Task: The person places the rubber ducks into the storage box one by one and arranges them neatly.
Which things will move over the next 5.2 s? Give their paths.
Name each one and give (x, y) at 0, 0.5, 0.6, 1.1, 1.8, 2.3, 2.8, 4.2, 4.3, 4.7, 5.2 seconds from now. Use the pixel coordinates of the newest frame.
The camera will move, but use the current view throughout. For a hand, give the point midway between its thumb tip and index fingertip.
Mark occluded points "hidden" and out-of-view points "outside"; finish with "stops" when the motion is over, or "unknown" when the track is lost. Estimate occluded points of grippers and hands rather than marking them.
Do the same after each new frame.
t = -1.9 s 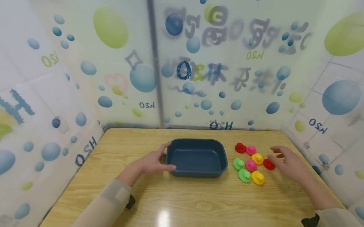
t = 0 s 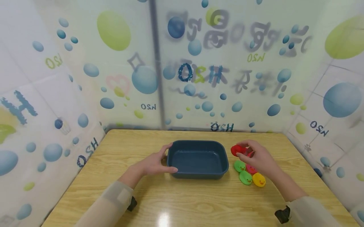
red rubber duck: (240, 150) (213, 150) (208, 150) (192, 152) (183, 155) stops
right hand: (235, 151) (210, 151) (206, 151) (188, 151) (179, 155) (178, 155) (178, 155) (193, 147) (198, 148) (226, 156) (252, 171)

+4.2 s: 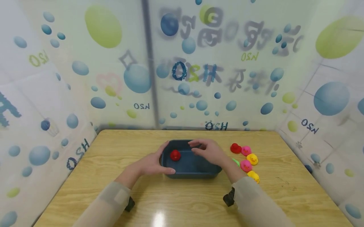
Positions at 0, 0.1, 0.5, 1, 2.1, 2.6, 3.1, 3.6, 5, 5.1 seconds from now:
yellow rubber duck: (254, 177) (254, 177) (254, 177) (254, 177) (253, 177) (255, 178) (252, 173) (235, 165) (188, 153) (187, 154)
right hand: (187, 147) (193, 148) (221, 155) (246, 170) (252, 179) (254, 179) (251, 174) (233, 166) (186, 153) (184, 153)

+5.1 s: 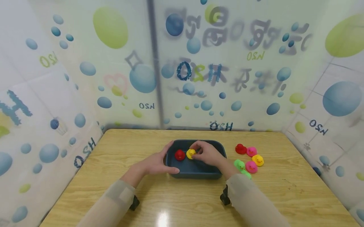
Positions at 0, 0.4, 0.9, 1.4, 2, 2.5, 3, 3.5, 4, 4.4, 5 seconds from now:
right hand: (188, 153) (188, 155) (188, 155) (188, 155) (188, 155) (188, 155) (201, 148) (230, 156) (243, 174) (245, 180) (243, 181)

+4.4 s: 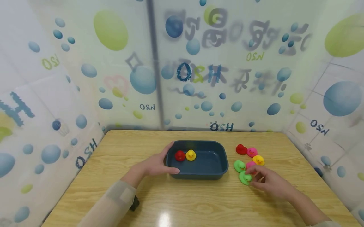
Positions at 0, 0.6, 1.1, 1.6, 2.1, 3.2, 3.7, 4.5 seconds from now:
green rubber duck: (245, 178) (245, 178) (244, 178) (239, 167) (225, 160) (205, 150) (203, 151) (202, 154)
right hand: (245, 181) (244, 181) (242, 179) (236, 168) (222, 160) (202, 151) (200, 150) (199, 156)

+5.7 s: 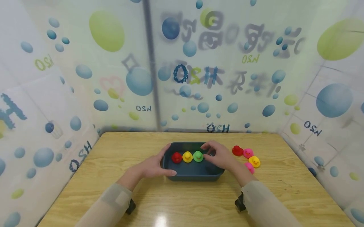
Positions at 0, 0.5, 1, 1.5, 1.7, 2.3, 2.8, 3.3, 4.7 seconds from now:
pink rubber duck: (250, 168) (250, 168) (250, 168) (250, 168) (248, 168) (249, 171) (250, 171) (244, 166) (210, 151)
right hand: (200, 152) (223, 157) (241, 165) (247, 169) (247, 171) (247, 173) (248, 173) (242, 167) (208, 152)

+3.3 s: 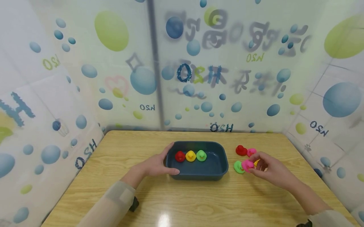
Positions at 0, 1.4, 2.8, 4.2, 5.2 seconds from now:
pink rubber duck: (248, 166) (213, 151) (212, 155) stops
right hand: (246, 167) (211, 151) (209, 156) (208, 154) (251, 150)

